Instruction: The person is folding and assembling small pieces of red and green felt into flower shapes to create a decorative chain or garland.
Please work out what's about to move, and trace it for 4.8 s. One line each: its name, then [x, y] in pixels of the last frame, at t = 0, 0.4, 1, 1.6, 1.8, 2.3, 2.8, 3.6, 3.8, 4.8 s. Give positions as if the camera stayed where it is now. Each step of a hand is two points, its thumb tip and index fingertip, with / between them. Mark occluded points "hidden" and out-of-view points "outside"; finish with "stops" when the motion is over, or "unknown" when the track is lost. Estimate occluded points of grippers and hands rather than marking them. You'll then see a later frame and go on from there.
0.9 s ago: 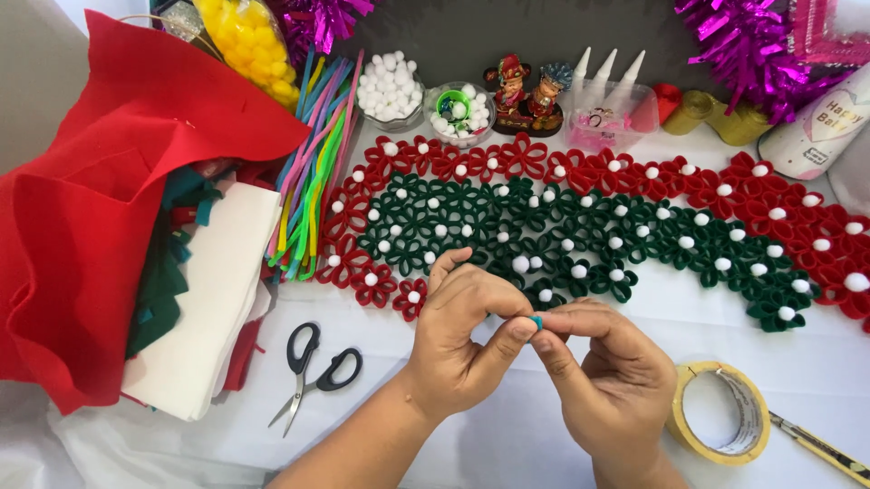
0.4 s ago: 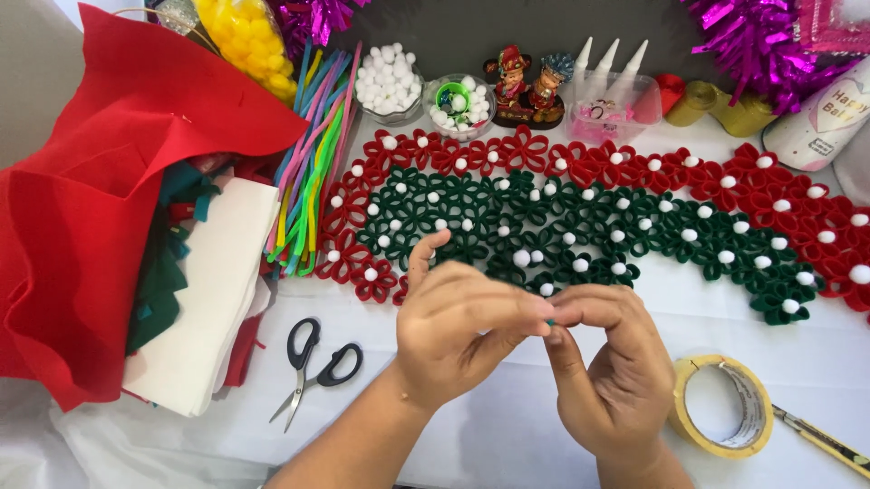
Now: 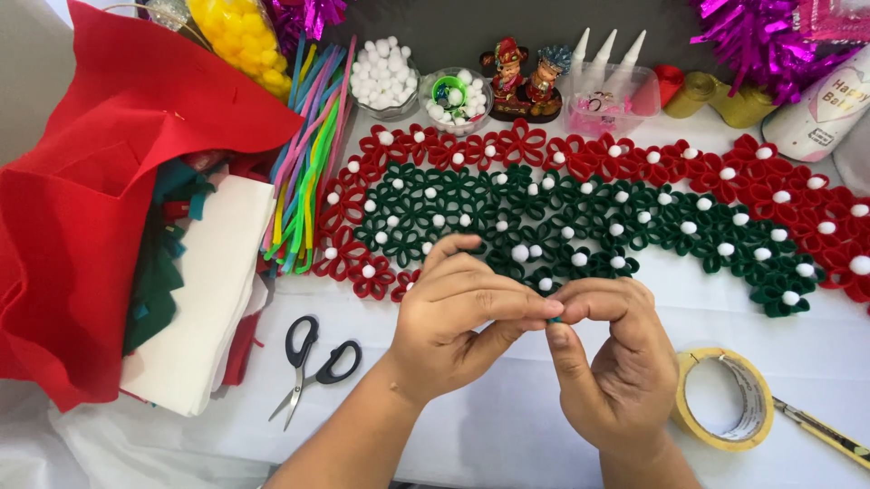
small green felt strip: [553, 319] [542, 313] [540, 315] [538, 305] [537, 305] [529, 302] [542, 308] [548, 313] [547, 313] [546, 322]
left hand: [544, 323]/[552, 311] [534, 313]/[533, 305] [529, 316]/[530, 308] [526, 301]/[528, 298] [523, 293]/[517, 291] [510, 286]/[487, 273] [523, 300]/[469, 304] [528, 312]/[470, 316] [531, 313]/[470, 318] [528, 320]/[458, 320]
right hand: [551, 325]/[564, 315] [540, 321]/[550, 314] [542, 314]/[549, 315] [542, 316]/[544, 300] [519, 334]/[541, 290] [523, 338]/[556, 299] [535, 322]/[555, 311] [540, 322]/[558, 311] [541, 326]/[554, 306] [551, 334]/[559, 321]

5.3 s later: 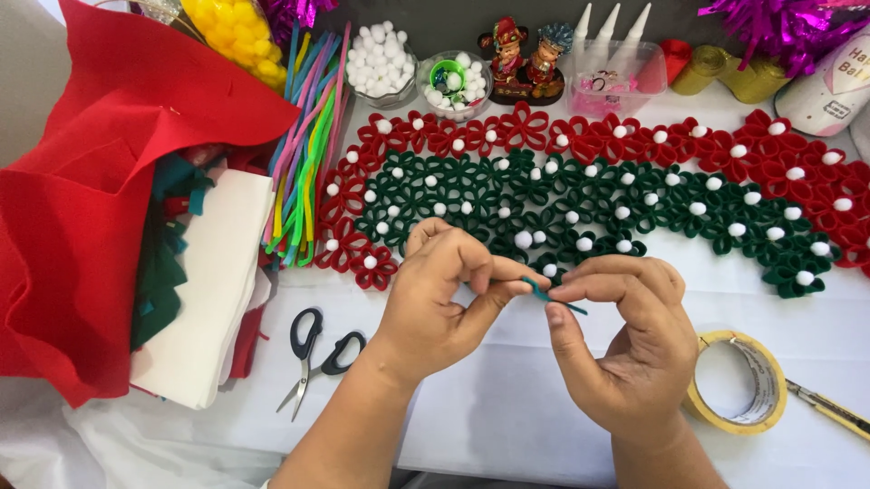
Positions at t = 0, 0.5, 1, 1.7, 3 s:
small green felt strip: [546, 296] [532, 290] [546, 304] [562, 297] [532, 325]
left hand: [523, 283]/[476, 286] [527, 284]/[504, 275] [522, 311]/[501, 251] [548, 314]/[556, 295] [529, 310]/[536, 305]
right hand: [552, 310]/[559, 299] [540, 300]/[571, 283] [546, 299]/[549, 287] [574, 297]/[578, 288] [550, 303]/[561, 306]

